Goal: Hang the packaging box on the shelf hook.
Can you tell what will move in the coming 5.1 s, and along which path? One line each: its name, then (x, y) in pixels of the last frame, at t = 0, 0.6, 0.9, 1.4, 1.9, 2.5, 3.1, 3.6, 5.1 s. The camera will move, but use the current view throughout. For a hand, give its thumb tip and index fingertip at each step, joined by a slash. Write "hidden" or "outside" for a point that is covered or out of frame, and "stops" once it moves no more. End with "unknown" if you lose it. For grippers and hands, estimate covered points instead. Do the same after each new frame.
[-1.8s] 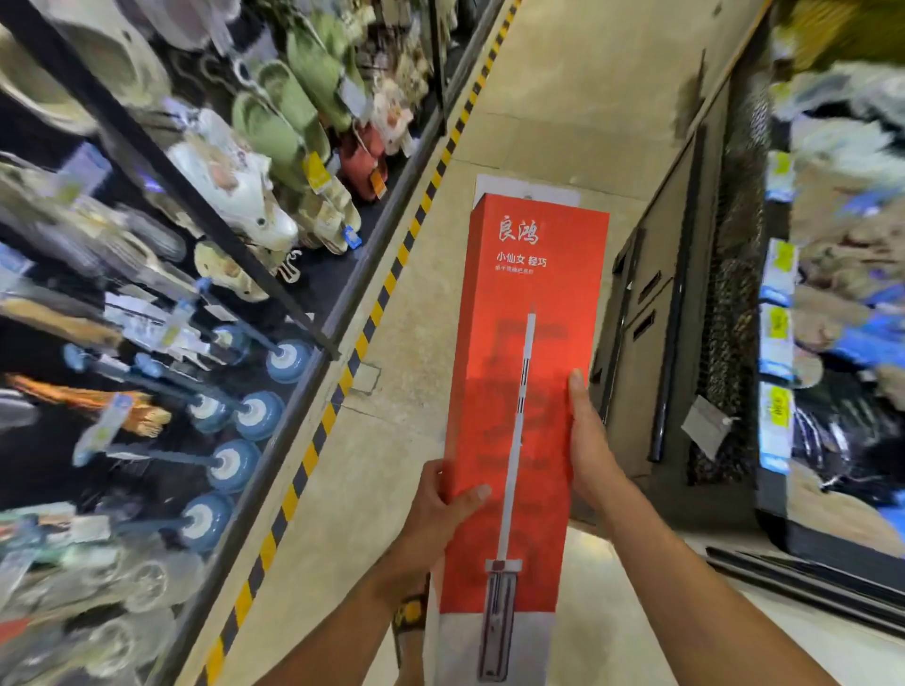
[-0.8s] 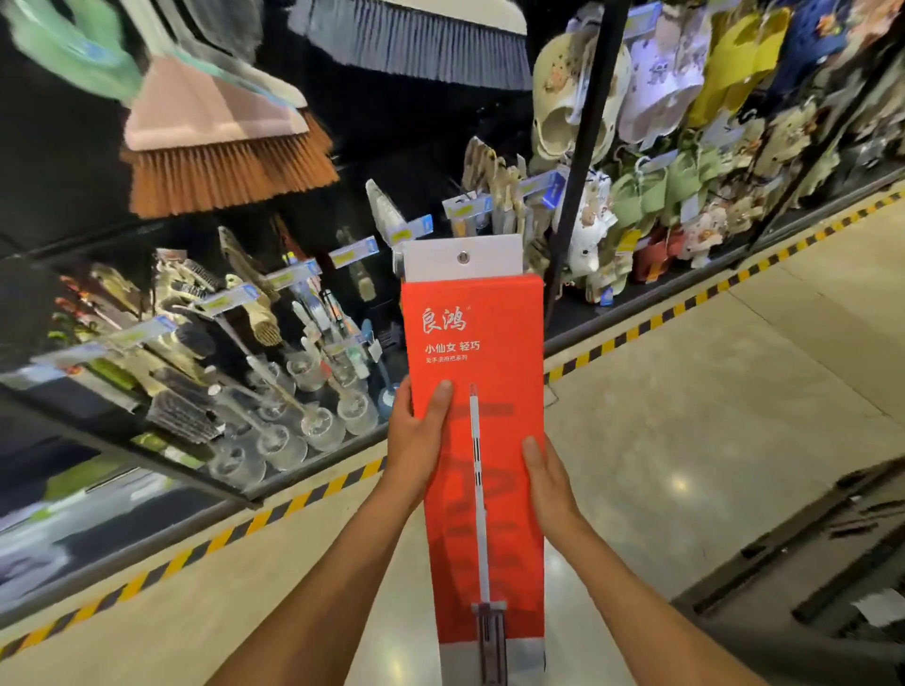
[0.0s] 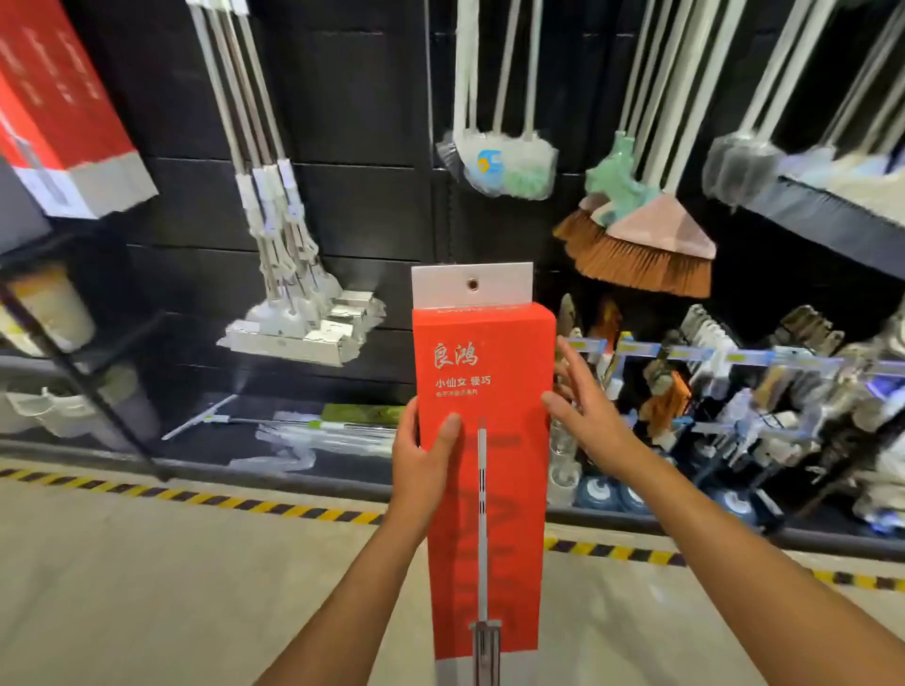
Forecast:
red mop packaging box: (484, 488) (243, 439) (141, 429) outside outside outside outside outside outside
left hand: (459, 414)/(439, 397) (214, 405)/(194, 398) (88, 403)/(62, 410) outside outside outside outside outside outside
right hand: (537, 387)/(553, 333) (221, 318)/(256, 266) (79, 307)/(110, 266) outside outside outside outside outside outside

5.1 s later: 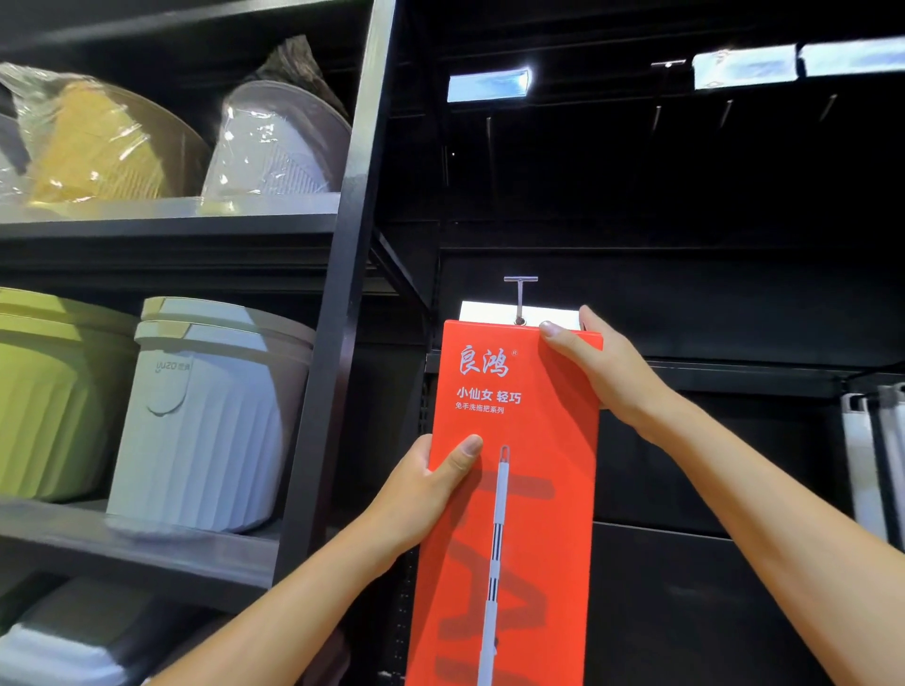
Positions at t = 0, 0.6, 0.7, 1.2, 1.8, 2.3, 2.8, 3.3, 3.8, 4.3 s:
red mop packaging box: (505, 559) (504, 571) (502, 575) (494, 593) (477, 582) (466, 585) (465, 583) (472, 588) (506, 578) (499, 570)
left hand: (477, 434)/(473, 439) (479, 458)/(476, 458) (479, 459)/(477, 461) (450, 556)/(446, 529) (425, 672)/(479, 676) (424, 675)/(480, 681) outside/(468, 676) outside/(457, 676) outside outside
right hand: (542, 324)/(568, 327) (536, 348)/(559, 344) (538, 349)/(562, 352) (569, 545)/(563, 508) (583, 685)/(554, 655) (571, 679)/(551, 651) (578, 685)/(562, 657) (566, 685)/(556, 666) outside outside

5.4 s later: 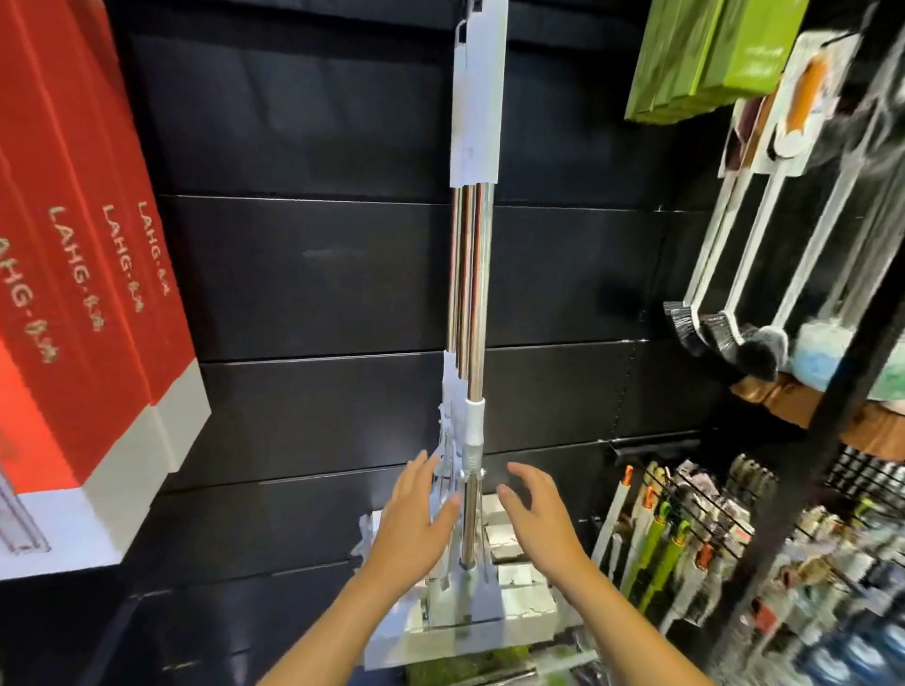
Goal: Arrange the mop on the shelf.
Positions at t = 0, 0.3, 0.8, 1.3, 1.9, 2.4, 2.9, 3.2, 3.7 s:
white flat mop with steel handle: (475, 417) (475, 417) (474, 418) (473, 419) (457, 459) (470, 473) (500, 468) (513, 466) (491, 442)
left hand: (457, 483)/(439, 447) (446, 400)/(448, 389) unknown
right hand: (501, 480)/(504, 459) (499, 409)/(487, 401) unknown

